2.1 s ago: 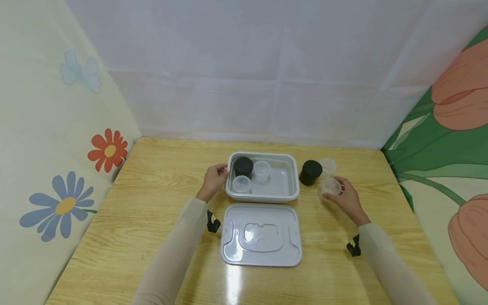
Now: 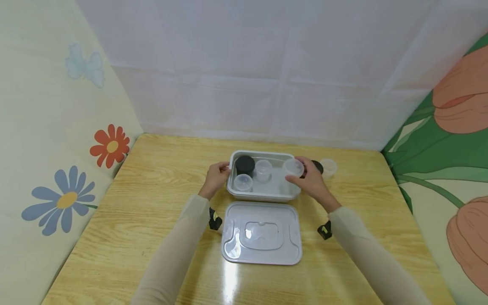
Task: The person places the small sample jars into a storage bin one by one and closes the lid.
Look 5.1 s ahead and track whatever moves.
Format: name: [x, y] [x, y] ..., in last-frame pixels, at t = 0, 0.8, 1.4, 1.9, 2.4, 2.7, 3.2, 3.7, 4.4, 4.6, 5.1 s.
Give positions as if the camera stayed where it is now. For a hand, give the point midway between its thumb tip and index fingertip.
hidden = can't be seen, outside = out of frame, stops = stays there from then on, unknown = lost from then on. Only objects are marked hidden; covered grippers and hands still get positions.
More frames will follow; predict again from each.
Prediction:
clear plastic sample jar: [293, 170] [274, 178] [268, 182] [264, 182] stops
right hand: [283, 167] [263, 177] [257, 181] [254, 181] [253, 182] [252, 182] [259, 177] [277, 171] [298, 168] [302, 166] [308, 165]

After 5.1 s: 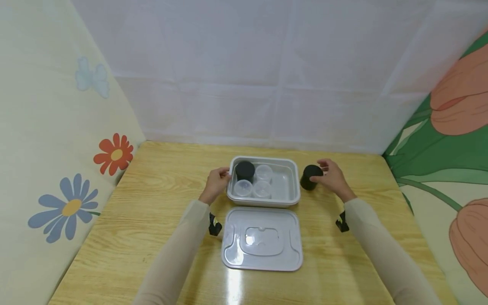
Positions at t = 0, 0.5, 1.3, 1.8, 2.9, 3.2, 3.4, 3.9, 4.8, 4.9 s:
black sample jar: [310, 177] [310, 177] [307, 177] [309, 177] [314, 165] [311, 162] [309, 160] [294, 160] [283, 168] [284, 168]
right hand: [307, 169] [305, 170] [299, 174] [301, 173] [307, 160] [304, 157] [301, 154] [286, 155] [275, 162] [276, 163]

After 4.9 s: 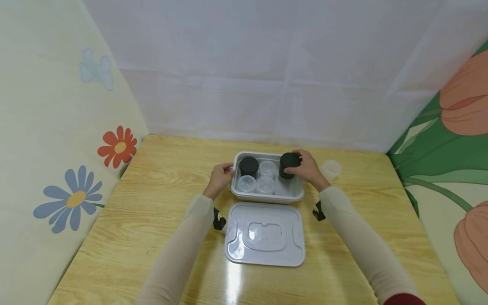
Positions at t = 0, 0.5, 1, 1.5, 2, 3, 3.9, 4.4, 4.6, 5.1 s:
clear plastic sample jar: [331, 170] [331, 170] [331, 170] [331, 170] [332, 170] [335, 170] [331, 172] [326, 176] [324, 177] [324, 181]
right hand: [280, 160] [282, 162] [281, 164] [289, 162] [305, 161] [324, 165] [321, 168] [317, 173] [314, 174] [314, 177]

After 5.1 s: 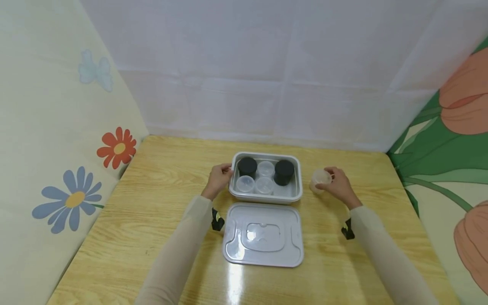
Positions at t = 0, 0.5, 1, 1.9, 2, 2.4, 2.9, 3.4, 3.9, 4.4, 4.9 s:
clear plastic sample jar: [321, 180] [320, 174] [315, 167] [294, 172] [293, 173] [290, 176] [288, 181] [286, 184] stops
right hand: [313, 177] [312, 170] [306, 164] [285, 170] [284, 171] [281, 174] [277, 180] [276, 183] [277, 183] [277, 182] [284, 179]

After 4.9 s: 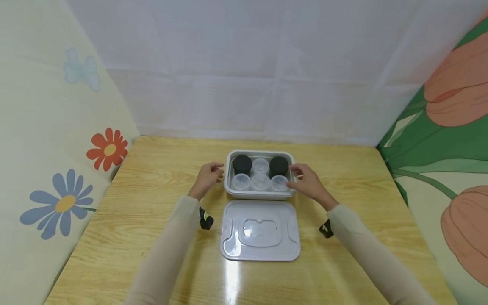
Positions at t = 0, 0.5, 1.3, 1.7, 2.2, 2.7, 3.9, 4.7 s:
white storage bin lid: [260, 230] [260, 230] [260, 230] [260, 230] [260, 230] [260, 232] [263, 228] [265, 215]
left hand: [214, 168] [210, 181] [212, 207] [215, 214] [216, 216] [216, 217] [212, 211] [213, 201]
right hand: [280, 176] [291, 180] [292, 207] [289, 216] [287, 219] [288, 221] [298, 219] [299, 212]

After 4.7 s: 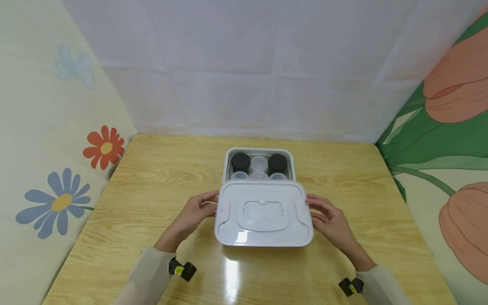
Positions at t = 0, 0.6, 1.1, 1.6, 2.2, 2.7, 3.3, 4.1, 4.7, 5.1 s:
white storage bin lid: [263, 213] [267, 209] [267, 206] [266, 201] [269, 195] [266, 182] [264, 167] [263, 163] [261, 166] [261, 168]
left hand: [211, 199] [213, 196] [213, 195] [211, 192] [212, 189] [209, 182] [209, 166] [216, 162] [217, 164] [217, 167]
right hand: [298, 210] [304, 207] [304, 204] [302, 198] [306, 189] [303, 183] [302, 171] [294, 162] [288, 164] [287, 167]

